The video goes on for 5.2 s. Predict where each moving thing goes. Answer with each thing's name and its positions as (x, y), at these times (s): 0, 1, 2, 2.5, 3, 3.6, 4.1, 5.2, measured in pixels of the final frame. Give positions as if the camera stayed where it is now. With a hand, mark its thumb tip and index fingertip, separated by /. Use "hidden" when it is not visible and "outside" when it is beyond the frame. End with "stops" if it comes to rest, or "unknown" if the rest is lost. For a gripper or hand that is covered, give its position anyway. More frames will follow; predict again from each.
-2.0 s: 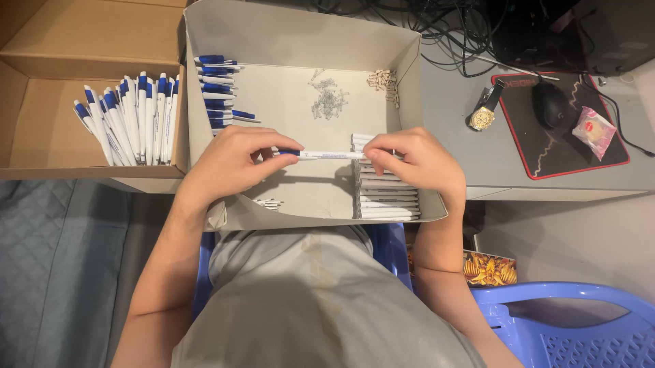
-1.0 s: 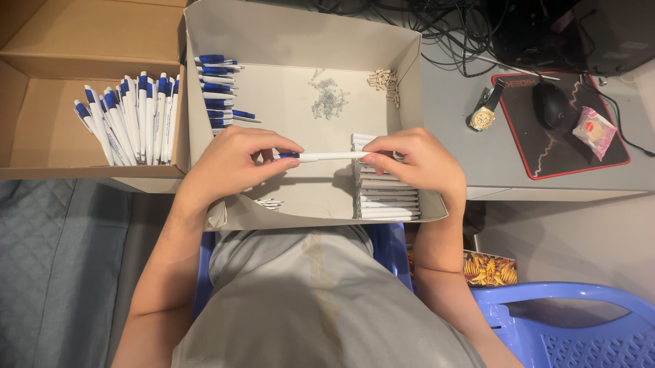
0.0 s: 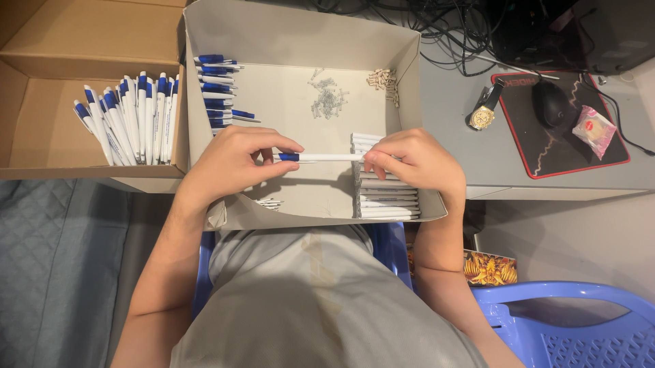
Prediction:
white pen with blue top: (320, 157) (321, 155) (323, 156) (323, 156) (322, 158) (297, 126) (113, 63) hidden
left hand: (296, 164)/(304, 152) (295, 160)/(303, 151) (294, 158)/(302, 153) (293, 153)/(304, 151) (295, 159)/(303, 151) (264, 129)/(263, 109) (91, 23)/(75, 18) (135, 91)/(129, 83)
right hand: (367, 151)/(380, 176) (367, 153)/(359, 163) (364, 161)/(370, 169) (363, 159)/(372, 171) (362, 162)/(375, 177) (365, 159)/(372, 172) (366, 161)/(370, 171) (373, 166)/(372, 170)

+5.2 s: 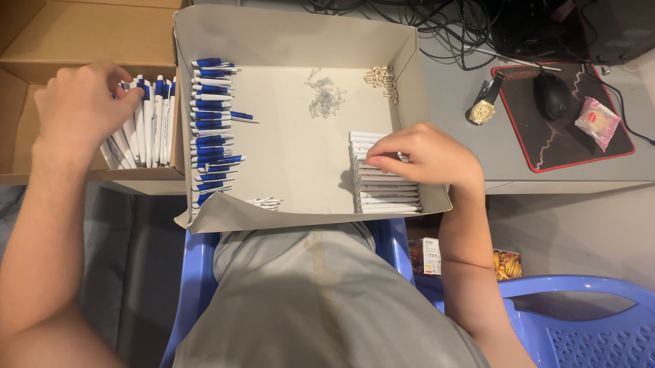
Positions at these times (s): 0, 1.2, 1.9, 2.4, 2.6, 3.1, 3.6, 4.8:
thin white ink refill: hidden hidden hidden hidden (278, 181) (360, 139) (358, 138) (354, 140)
left hand: (133, 92)/(127, 84) (256, 204)/(254, 198) (254, 201)/(253, 201) (261, 202)/(258, 201) (272, 195)/(265, 195) (360, 122)/(354, 125) (302, 77)/(305, 74) (295, 82)/(294, 85)
right hand: (372, 161)/(371, 164) (368, 158)/(367, 164) (368, 158)/(366, 165) (368, 158)/(368, 166) (368, 158)/(367, 165) (366, 161)/(361, 154) (369, 157)/(374, 162) (367, 158)/(372, 163)

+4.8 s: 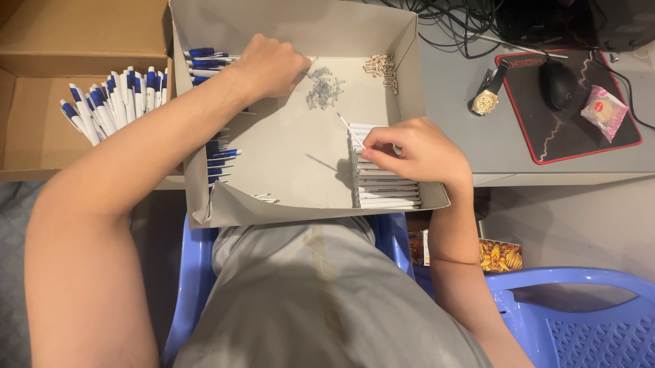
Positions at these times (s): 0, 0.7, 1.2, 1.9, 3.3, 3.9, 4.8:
left hand: (293, 73)/(291, 75) (271, 68)/(280, 71) (269, 67)/(279, 71) (266, 61)/(277, 57) (298, 81)/(326, 91) (304, 82)/(331, 93) (336, 103)/(342, 98)

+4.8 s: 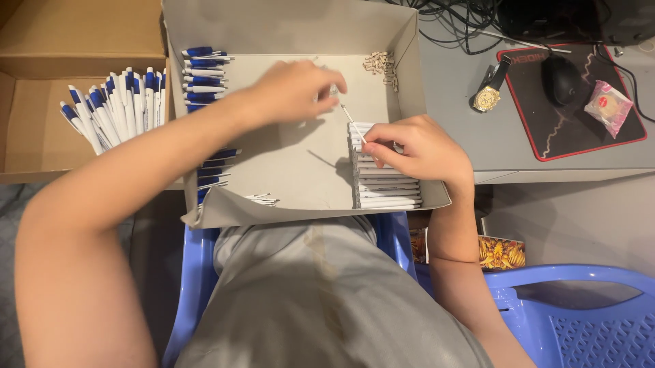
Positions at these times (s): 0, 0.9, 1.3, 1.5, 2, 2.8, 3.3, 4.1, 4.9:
thin white ink refill: (356, 128) (357, 129) (356, 128) (357, 128) (356, 128) (360, 124) (357, 128) (368, 110) hidden
white pen barrel: hidden hidden hidden hidden (363, 104) (317, 94) (325, 107) (319, 120) hidden
left hand: (335, 100)/(341, 95) (338, 128)/(334, 124) (340, 125)/(338, 119) (340, 123)/(337, 119) (345, 103)/(345, 96) (327, 90)/(326, 86) (331, 102)/(325, 103) (329, 116)/(333, 108) (346, 119)/(335, 110)
right hand: (368, 145)/(368, 154) (371, 145)/(370, 156) (370, 145)/(370, 156) (370, 145)/(370, 155) (367, 146)/(369, 155) (370, 139)/(367, 150) (371, 141)/(370, 151) (356, 113)/(363, 120) (346, 135)/(343, 134)

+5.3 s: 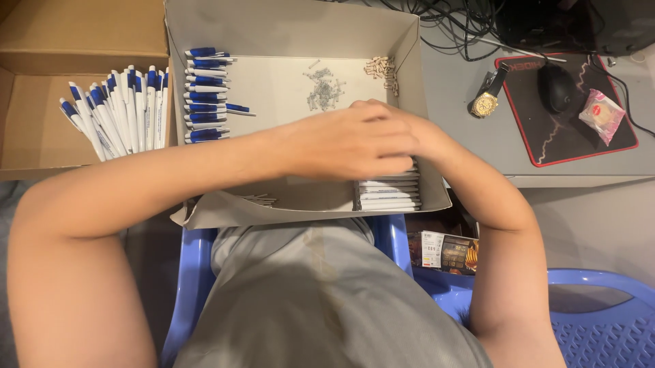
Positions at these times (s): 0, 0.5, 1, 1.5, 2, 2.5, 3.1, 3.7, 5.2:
white pen barrel: hidden hidden hidden (363, 178) (361, 171) (360, 172) (360, 171) (360, 172) (380, 158)
left hand: (393, 146)/(390, 158) (416, 152)/(407, 156) (394, 116)/(382, 108) (353, 58)/(354, 57) (348, 55)/(349, 60) (351, 59)/(356, 65) (362, 66)/(359, 70) (363, 67)/(360, 68) (323, 98)/(334, 116)
right hand: (352, 140)/(338, 128) (359, 136)/(337, 131) (362, 138)/(331, 139) (363, 185)/(349, 181) (361, 177)/(351, 173) (360, 178)/(351, 175) (361, 178)/(351, 173) (361, 177)/(350, 173) (377, 160)/(385, 168)

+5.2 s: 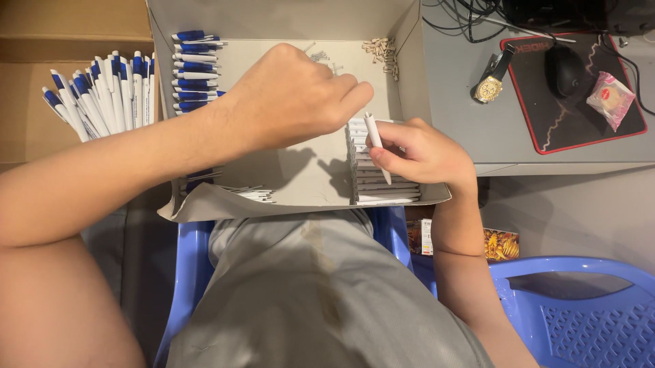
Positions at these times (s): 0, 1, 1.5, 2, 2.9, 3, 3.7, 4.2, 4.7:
white pen barrel: (377, 146) (376, 148) (375, 148) (368, 148) (366, 143) (366, 144) (364, 148) (363, 147) (367, 136)
small beige click-mechanism piece: (365, 110) hidden hidden (355, 122) (357, 123) (356, 122) (348, 129) (341, 127) (337, 122)
blue pen top with clip: hidden hidden hidden hidden hidden hidden (234, 96) (248, 80) (313, 110)
left hand: (315, 83)/(327, 103) (310, 90)/(328, 112) (312, 90)/(325, 115) (343, 104)/(324, 108) (344, 111)/(345, 113) (339, 114)/(347, 114) (224, 89)/(219, 80) (240, 81)/(233, 68) (300, 101)/(288, 102)
right hand: (373, 149)/(382, 157) (372, 150)/(383, 157) (369, 151)/(381, 158) (366, 153)/(383, 160) (365, 148)/(364, 156) (365, 148)/(361, 155) (361, 155)/(365, 161) (364, 155)/(372, 160) (368, 142)/(375, 150)

